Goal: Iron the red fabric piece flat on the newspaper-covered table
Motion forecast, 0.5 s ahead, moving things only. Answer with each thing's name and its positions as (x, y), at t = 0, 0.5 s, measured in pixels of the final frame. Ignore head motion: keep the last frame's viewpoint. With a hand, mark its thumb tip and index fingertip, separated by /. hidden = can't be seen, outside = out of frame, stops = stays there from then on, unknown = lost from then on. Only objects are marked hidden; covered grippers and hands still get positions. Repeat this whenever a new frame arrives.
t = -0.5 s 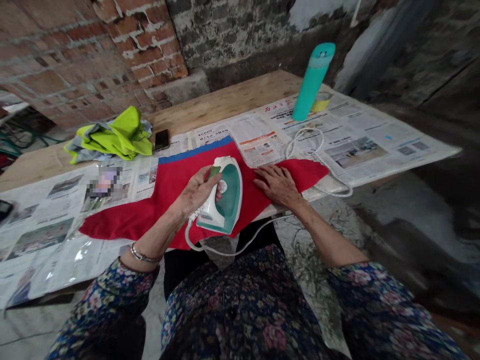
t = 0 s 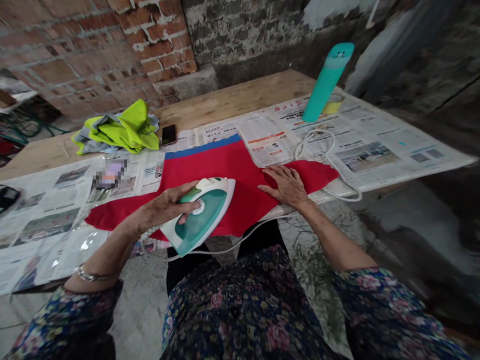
teal and white steam iron: (199, 213) (158, 242)
left hand: (203, 208)/(207, 190) (162, 230)/(162, 213)

